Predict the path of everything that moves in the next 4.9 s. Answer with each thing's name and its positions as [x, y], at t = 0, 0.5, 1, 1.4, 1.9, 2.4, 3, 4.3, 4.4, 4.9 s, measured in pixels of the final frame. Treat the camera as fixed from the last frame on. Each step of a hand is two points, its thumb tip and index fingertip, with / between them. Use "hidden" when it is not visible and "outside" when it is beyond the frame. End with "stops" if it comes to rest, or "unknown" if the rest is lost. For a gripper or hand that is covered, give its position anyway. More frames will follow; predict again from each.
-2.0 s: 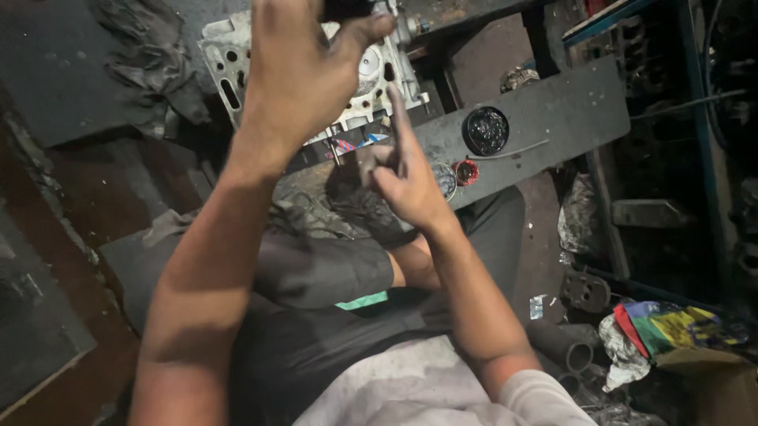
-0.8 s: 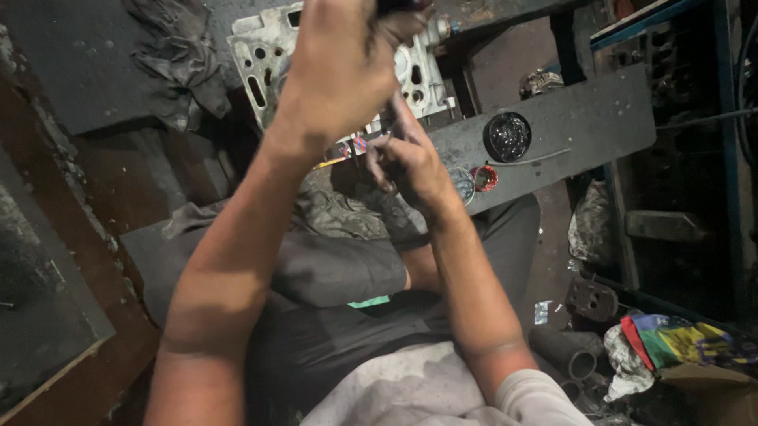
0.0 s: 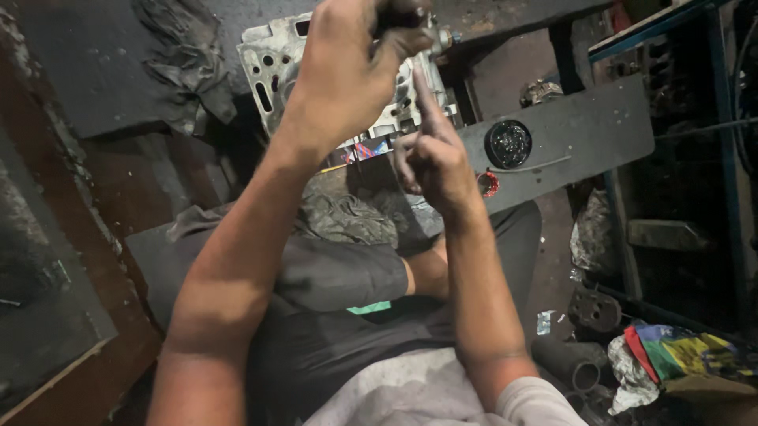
valve lapping stick with orange suction cup: hidden hidden hidden hidden hidden [432, 29] [400, 55] [399, 60] [400, 64] [400, 67]
larger steel engine valve: hidden hidden hidden hidden hidden hidden [358, 74] [363, 82] [368, 83] [375, 84]
left hand: [428, 24]/[413, 4] [432, 19]/outside [425, 19]/[410, 0] [438, 38]/[412, 6] [428, 29]/[419, 18] [424, 47]/outside outside outside outside outside
right hand: [413, 147]/[406, 65] [393, 144]/[389, 78] [444, 160]/[427, 79] [403, 201]/[389, 160] [375, 223]/[375, 208] [436, 37]/outside [429, 20]/[434, 17] [453, 43]/outside [435, 43]/[427, 2] [424, 58]/[417, 52]

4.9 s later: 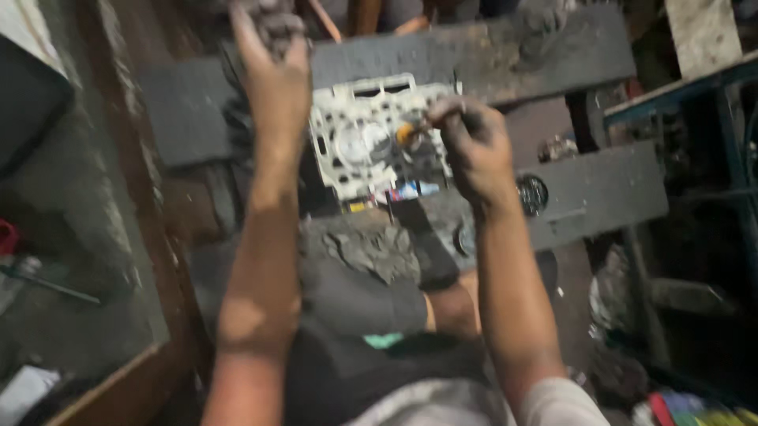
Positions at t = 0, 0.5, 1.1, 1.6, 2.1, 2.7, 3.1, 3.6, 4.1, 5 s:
valve lapping stick with orange suction cup: [426, 124] [418, 118] [409, 116] [404, 114] [413, 109] [425, 103] [436, 115] [422, 113] [418, 111] [422, 118]
larger steel engine valve: [405, 136] [397, 132] hidden hidden hidden [402, 120] [404, 127] [390, 128] stops
left hand: [299, 36]/[264, 1] [300, 46]/[276, 14] [431, 73]/[434, 25] [443, 21]/outside [426, 72]/[419, 25] [486, 141]/[432, 69] [506, 179]/[456, 99] [476, 148]/[427, 77] [434, 109]/[396, 44] [432, 61]/[404, 13]
right hand: [447, 118]/[442, 113] [447, 34]/[446, 87] [452, 56]/[415, 44] [436, 91]/[416, 75] [442, 80]/[420, 64] [478, 25]/[445, 13] [482, 21]/outside [439, 65]/[440, 29] [425, 103]/[416, 71] [447, 90]/[436, 61]

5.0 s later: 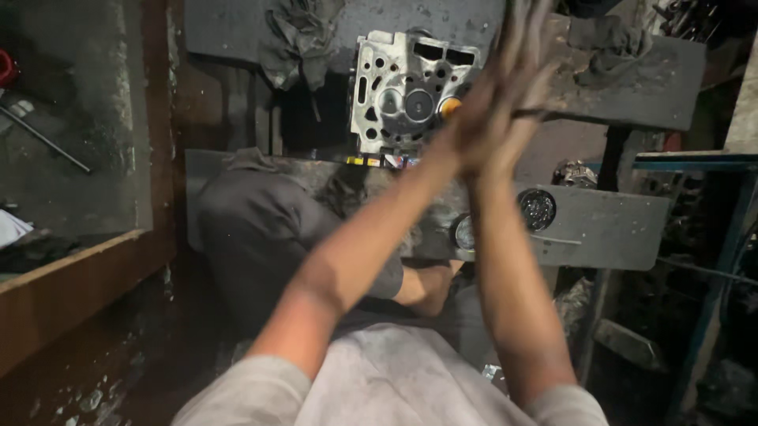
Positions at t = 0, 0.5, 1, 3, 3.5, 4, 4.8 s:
valve lapping stick with orange suction cup: [486, 110] [501, 102] [491, 101] [515, 125] [493, 110] [485, 100] [503, 99]
larger steel engine valve: [448, 109] [456, 100] [463, 110] [461, 118] [455, 112] [449, 105] [460, 100]
left hand: [530, 55]/outside [454, 186]/[431, 108] [318, 105]/[329, 63] unknown
right hand: [524, 90]/[524, 52] [584, 25]/[558, 32] [579, 34]/[531, 53] [527, 106]/[539, 87] [487, 105]/[511, 105] [532, 101]/[528, 100] [535, 115]/[547, 94]

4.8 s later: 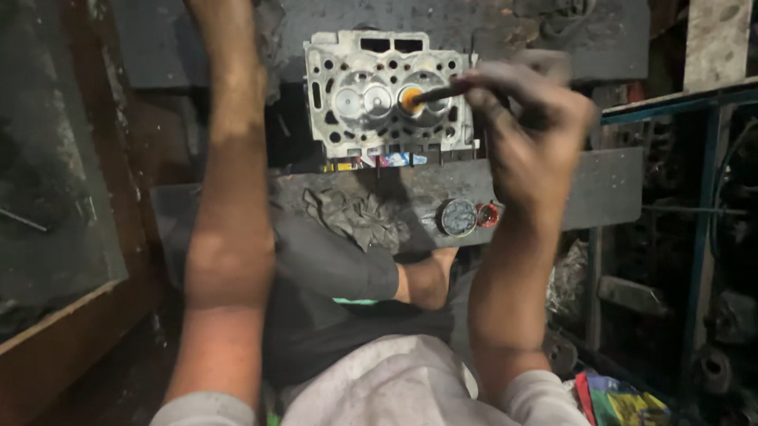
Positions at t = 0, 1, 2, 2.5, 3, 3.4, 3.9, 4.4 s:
valve lapping stick with orange suction cup: [448, 91] [491, 103] [455, 114] [480, 107] [466, 108] [485, 113] [327, 276] [409, 313]
larger steel engine valve: [409, 99] [435, 102] [429, 120] [426, 105] [427, 109] [432, 109] stops
left hand: outside outside outside outside outside outside outside [377, 39]/[359, 34]
right hand: [479, 100]/[487, 79] [489, 101]/[496, 82] [465, 107]/[471, 101] [494, 110]/[496, 94] [474, 115]/[495, 106] [457, 104]/[460, 85] [332, 298]/[297, 278] [387, 315]/[390, 274]

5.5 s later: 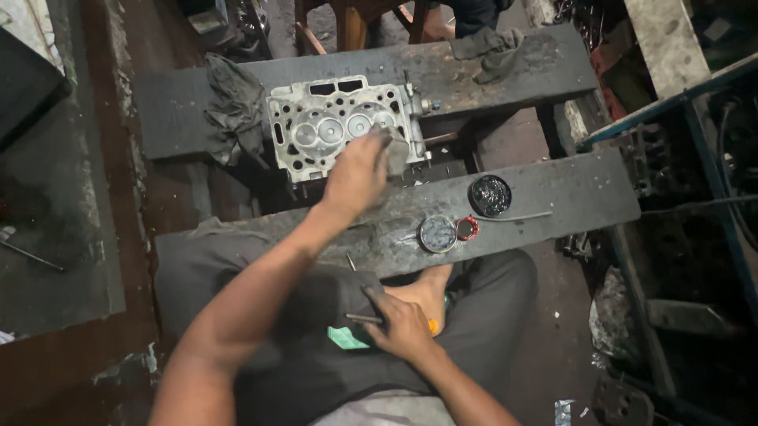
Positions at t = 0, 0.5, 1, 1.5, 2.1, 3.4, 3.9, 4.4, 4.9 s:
valve lapping stick with orange suction cup: [388, 322] [385, 320] [384, 319] [384, 318] [467, 166] [379, 89] [403, 104] [581, 146] [498, 213]
small grey-green rag: [391, 157] [388, 137] [391, 140] [389, 137] [355, 207] [367, 222] [384, 240] [378, 243] [391, 245]
smaller steel engine valve: [383, 120] [383, 120] [383, 120] [383, 120] [383, 120] [370, 117] [386, 130] [466, 162] [418, 244]
left hand: [390, 154]/[386, 133] [438, 188]/[413, 127] [443, 189]/[416, 129] [442, 189]/[416, 137] [400, 228]/[403, 216] [388, 217]/[386, 217] [387, 219]/[384, 220] [405, 230]/[398, 223] [422, 230]/[410, 234]
right hand: [368, 327]/[367, 287] [368, 326]/[367, 287] [366, 326]/[367, 286] [364, 325]/[366, 285] [458, 155]/[464, 147] [404, 60]/[402, 46] [394, 110]/[401, 98] [504, 143]/[502, 143] [455, 218]/[446, 231]

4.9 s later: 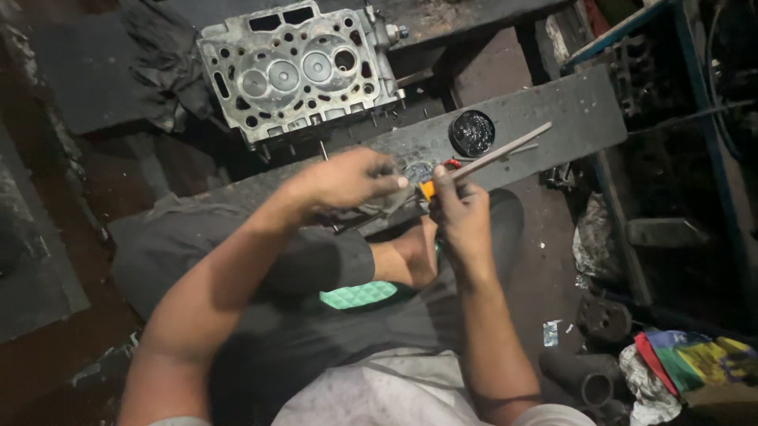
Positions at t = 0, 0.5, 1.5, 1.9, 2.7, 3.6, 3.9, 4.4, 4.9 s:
valve lapping stick with orange suction cup: [488, 157] [558, 155] [391, 209] [387, 172] hidden hidden hidden hidden hidden
small grey-green rag: [373, 207] [359, 186] [324, 212] [324, 212] [380, 234] [385, 235] [400, 211] [389, 193] [400, 202]
smaller steel engine valve: [403, 201] [459, 175] [355, 127] [363, 122] [387, 167] [386, 170] [379, 161] hidden hidden
left hand: [405, 187]/[393, 192] [365, 222]/[359, 204] [368, 127]/[360, 120] [376, 138]/[359, 111] [391, 165]/[390, 149] [388, 172]/[380, 161] [395, 182]/[366, 162] [383, 202]/[378, 187] [368, 203]/[386, 179]
right hand: [441, 169]/[432, 184] [521, 147]/[500, 162] [398, 233]/[415, 229] [373, 191]/[388, 179] [403, 196]/[389, 171] [388, 216]/[394, 177] [408, 195]/[403, 178] [412, 182]/[403, 164] [426, 192]/[418, 178]

